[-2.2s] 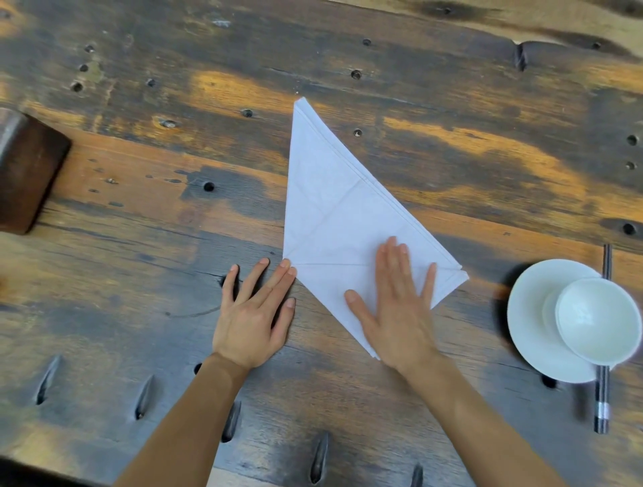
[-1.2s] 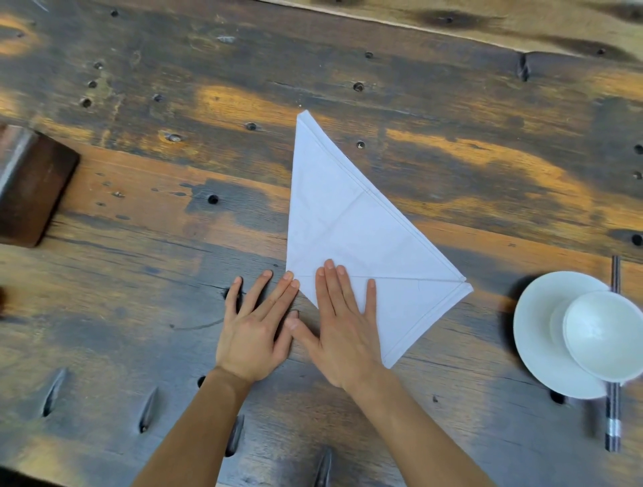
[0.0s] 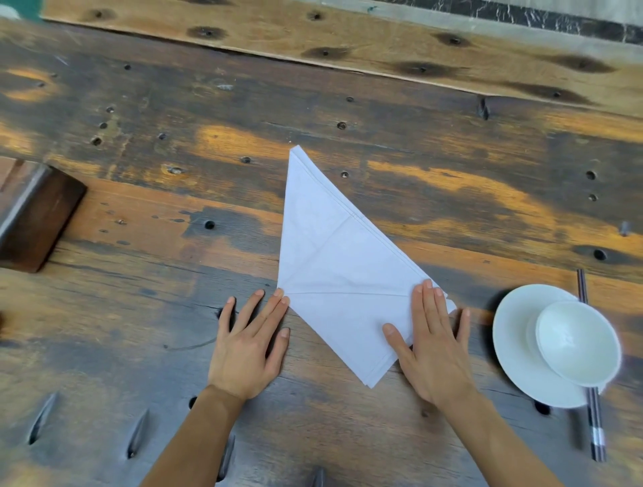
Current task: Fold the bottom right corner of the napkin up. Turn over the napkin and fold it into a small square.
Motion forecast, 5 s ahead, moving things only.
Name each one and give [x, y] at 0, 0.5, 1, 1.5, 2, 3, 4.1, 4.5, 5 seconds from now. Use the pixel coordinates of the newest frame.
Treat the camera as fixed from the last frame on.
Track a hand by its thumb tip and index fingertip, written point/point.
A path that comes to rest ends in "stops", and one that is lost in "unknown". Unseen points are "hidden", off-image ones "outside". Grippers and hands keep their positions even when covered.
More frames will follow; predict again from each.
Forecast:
white cloth napkin: [345, 267] [342, 296] [344, 304] [343, 309] [347, 303] [334, 329] [336, 337] [345, 318] [361, 293]
left hand: [283, 328]/[284, 299] [297, 313]/[273, 287] [332, 343]/[310, 298] [321, 253]/[309, 234] [365, 214]/[362, 212] [284, 268]/[299, 257] [290, 303]/[296, 274] [294, 308]/[294, 274] [312, 326]/[309, 290]
right hand: [392, 325]/[421, 285] [356, 399]/[382, 359] [343, 424]/[366, 383] [384, 302]/[389, 287] [390, 204]/[401, 209] [410, 318]/[405, 311] [372, 412]/[377, 376] [403, 380]/[401, 343] [321, 316]/[332, 287]

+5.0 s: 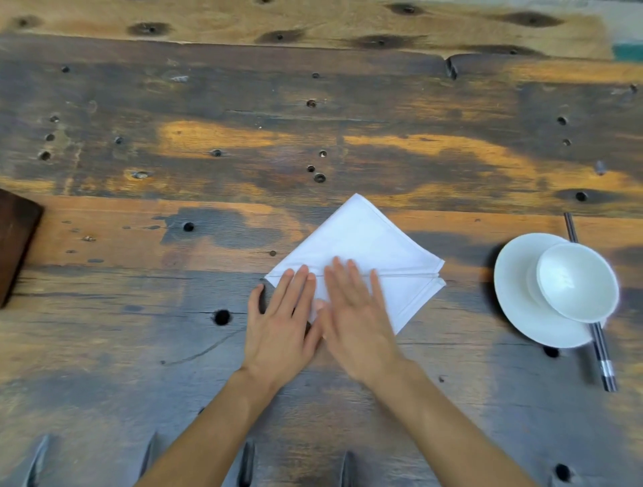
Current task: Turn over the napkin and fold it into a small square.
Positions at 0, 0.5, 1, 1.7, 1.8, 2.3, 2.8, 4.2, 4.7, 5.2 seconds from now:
left hand: [315, 312]/[305, 277] [316, 312]/[300, 276] [318, 321]/[305, 271] [319, 310]/[298, 268] [318, 310]/[294, 269] [320, 310]/[294, 268] [318, 321]/[295, 270] [362, 254]/[351, 210] [369, 252]/[354, 206] [335, 249]/[333, 217]
right hand: [323, 300]/[329, 270] [396, 304]/[415, 272] [274, 284]/[292, 247] [354, 234]/[369, 201] [324, 252]/[331, 214] [333, 232]/[336, 197] [271, 300]/[301, 254] [364, 247]/[380, 214] [387, 264]/[409, 233] [386, 267]/[409, 232]

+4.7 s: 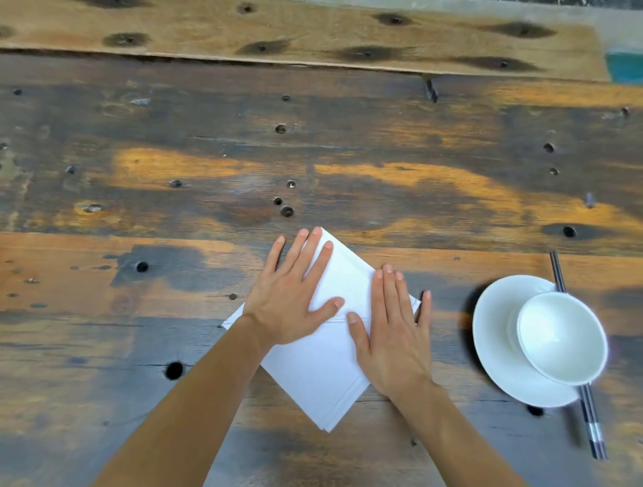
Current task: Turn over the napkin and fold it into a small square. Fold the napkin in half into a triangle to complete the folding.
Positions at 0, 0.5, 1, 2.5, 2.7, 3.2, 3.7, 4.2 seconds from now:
white cloth napkin: [325, 324] [322, 323] [323, 325] [334, 335] [338, 332] [335, 332] [329, 355] [333, 358]
left hand: [338, 296]/[324, 243] [301, 292]/[300, 255] [243, 296]/[245, 270] [249, 333]/[243, 330] [243, 323]/[239, 328] [241, 328]/[255, 304] [248, 335]/[262, 333] [275, 374]/[289, 362]
right hand: [356, 311]/[382, 273] [356, 313]/[383, 273] [355, 313]/[377, 273] [414, 336]/[410, 324] [433, 315]/[419, 320] [383, 341]/[388, 312] [398, 338]/[381, 336] [411, 348]/[383, 337]

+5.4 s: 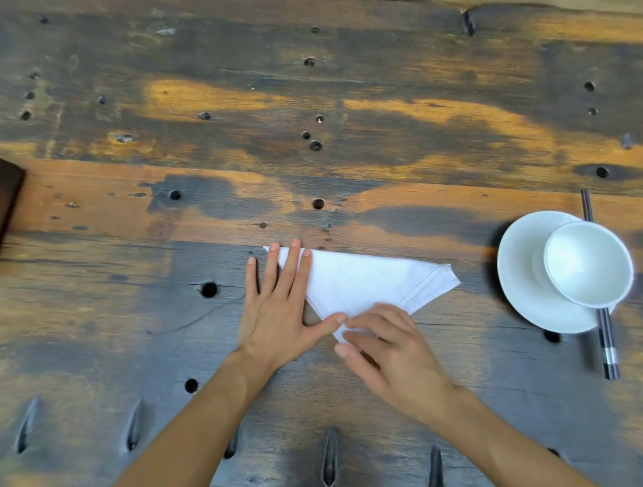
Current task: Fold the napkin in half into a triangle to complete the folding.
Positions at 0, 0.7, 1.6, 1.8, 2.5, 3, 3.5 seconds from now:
white cloth napkin: [357, 284] [354, 288] [357, 289] [357, 290] [358, 283] [359, 277] [436, 279]
left hand: [338, 311]/[302, 252] [357, 348]/[300, 248] [339, 329]/[309, 248] [342, 334]/[308, 247] [352, 337]/[313, 232] [380, 252]/[349, 214] [465, 275]/[475, 226]
right hand: [340, 341]/[346, 328] [345, 286]/[382, 244] [284, 275]/[305, 232] [293, 283]/[314, 239] [385, 302]/[413, 261] [381, 329]/[397, 284] [416, 394]/[443, 346]

